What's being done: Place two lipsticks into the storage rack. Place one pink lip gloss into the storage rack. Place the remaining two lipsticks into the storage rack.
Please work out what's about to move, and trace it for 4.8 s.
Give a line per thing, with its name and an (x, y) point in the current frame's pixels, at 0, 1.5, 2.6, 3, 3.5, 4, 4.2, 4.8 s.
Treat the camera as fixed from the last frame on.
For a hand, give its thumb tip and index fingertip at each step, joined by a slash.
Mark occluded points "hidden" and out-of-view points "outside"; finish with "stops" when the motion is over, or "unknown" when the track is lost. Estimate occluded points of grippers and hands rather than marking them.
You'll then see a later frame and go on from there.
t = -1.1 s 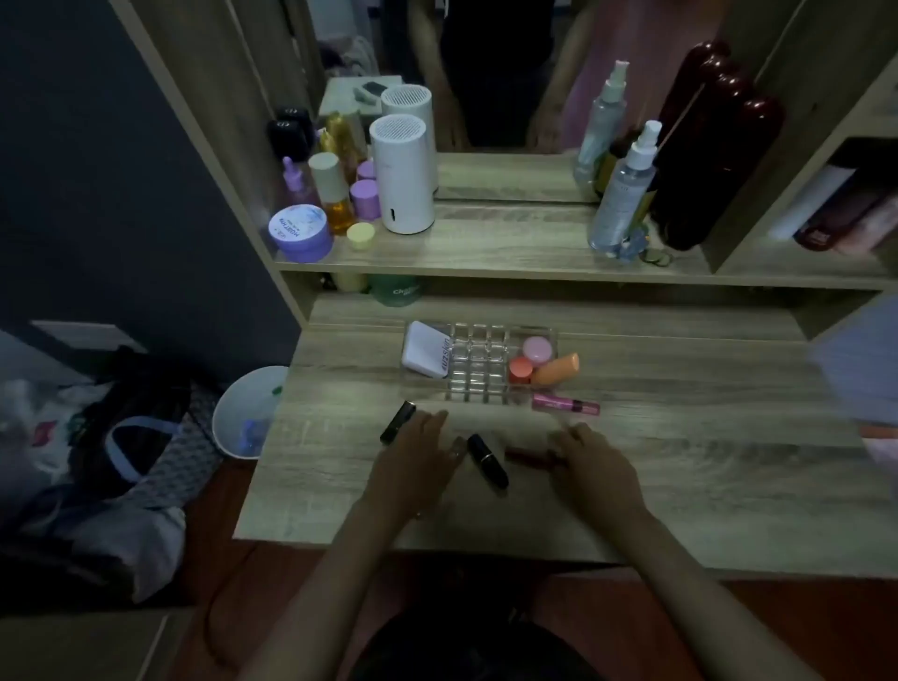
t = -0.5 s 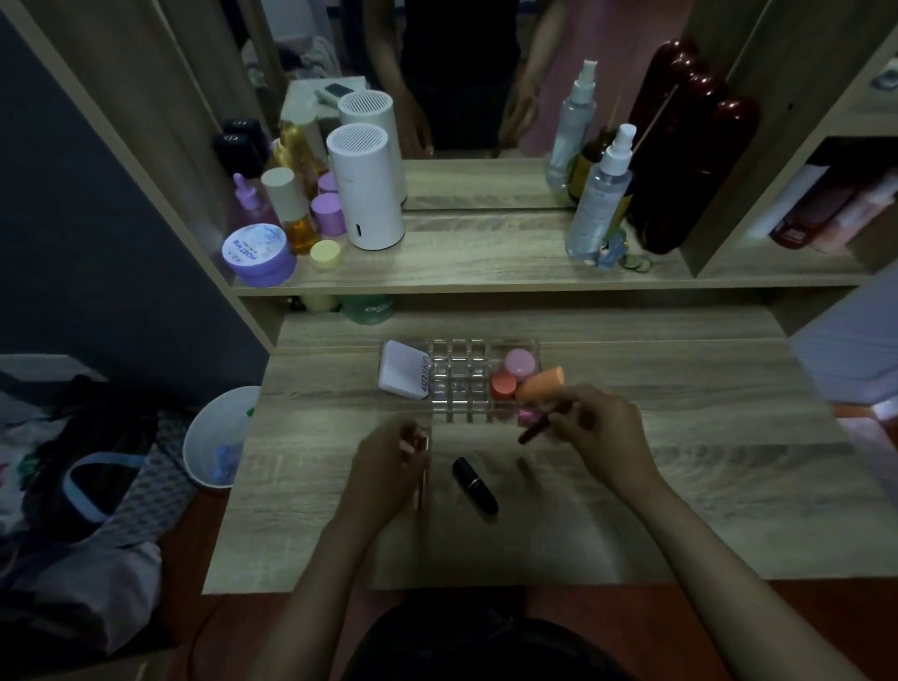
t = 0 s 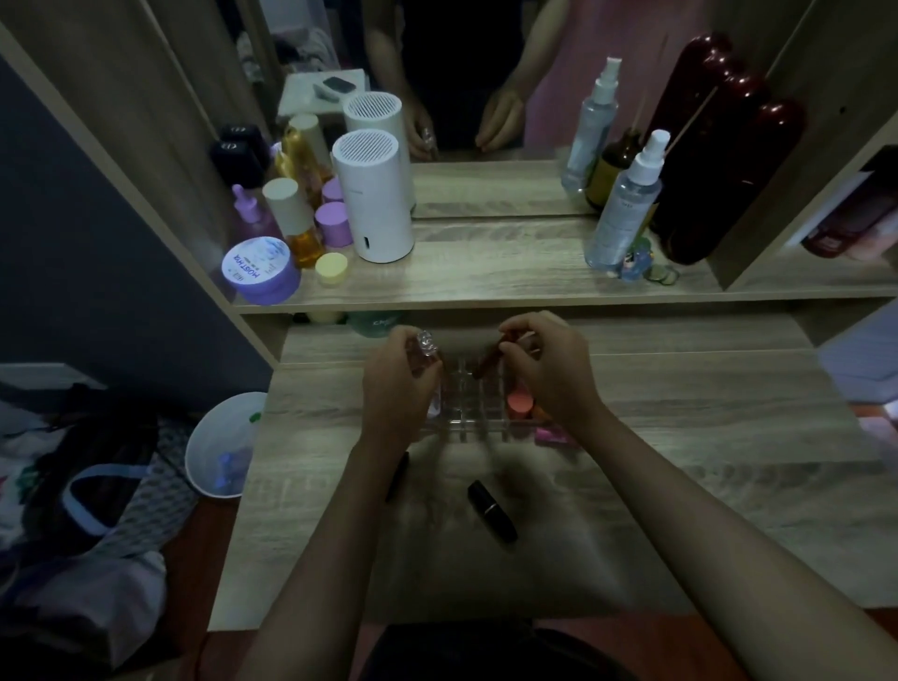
slim metallic lipstick with silver cap: (427, 354) (449, 353) stops
slim reddish-brown lipstick: (491, 361) (475, 351) stops
pink lip gloss tube: (554, 437) (571, 442) (507, 359) stops
square black lipstick with silver trim: (398, 475) (398, 475) (393, 470) (415, 439) (444, 379) (451, 386) (448, 386) hidden
rounded black lipstick: (492, 511) (492, 511) (492, 511) (488, 506) (509, 450) (482, 381) (478, 385) hidden
left hand: (436, 360)/(425, 343) (467, 363)/(456, 326) (406, 471)/(392, 451) (420, 454)/(417, 430) (446, 393)/(446, 372) (449, 397)/(445, 378) (446, 396)/(444, 374) (478, 357)/(473, 318)
right hand: (506, 342)/(504, 329) (601, 465)/(597, 442) (505, 364)/(505, 341) (495, 518)/(497, 451) (503, 448)/(495, 439) (483, 380)/(476, 366) (481, 385)/(474, 372) (507, 365)/(505, 344)

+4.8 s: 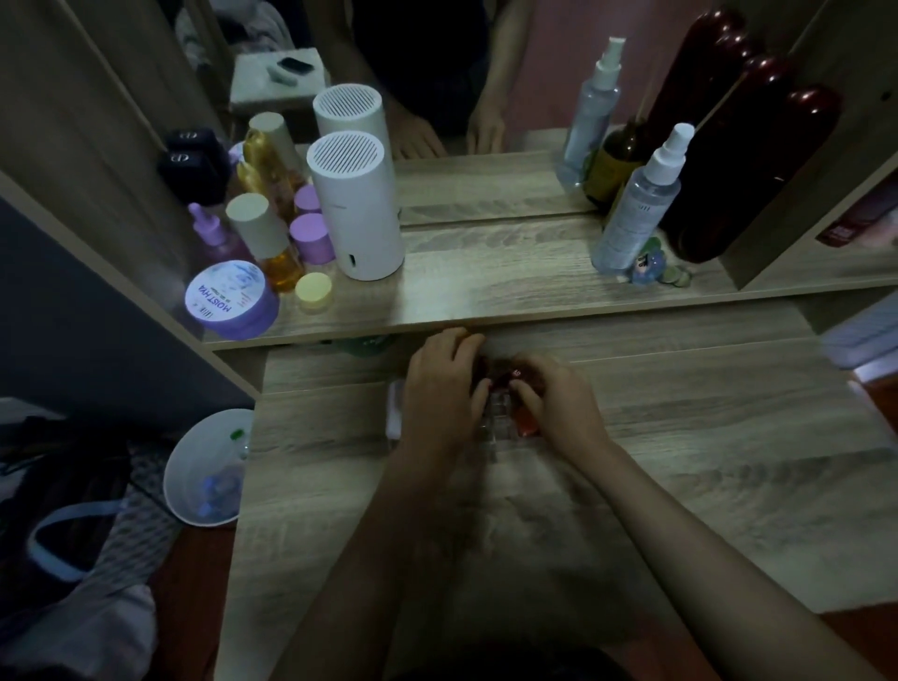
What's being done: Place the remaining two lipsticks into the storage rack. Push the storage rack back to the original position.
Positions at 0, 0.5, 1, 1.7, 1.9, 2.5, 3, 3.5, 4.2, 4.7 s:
left hand: (484, 379)/(476, 336) (478, 367)/(475, 348) (477, 370)/(471, 347) (455, 371)/(454, 351) (455, 375)/(448, 346) (350, 454)/(356, 439) (327, 461)/(383, 448) (350, 444)/(401, 439) (531, 422)/(556, 427) (655, 422)/(651, 416)
right hand: (516, 383)/(511, 360) (500, 374)/(499, 354) (497, 372)/(496, 356) (501, 366)/(502, 351) (515, 357)/(518, 340) (652, 410)/(607, 409) (638, 416)/(582, 420) (649, 417)/(594, 421) (838, 427)/(762, 419) outside/(862, 399)

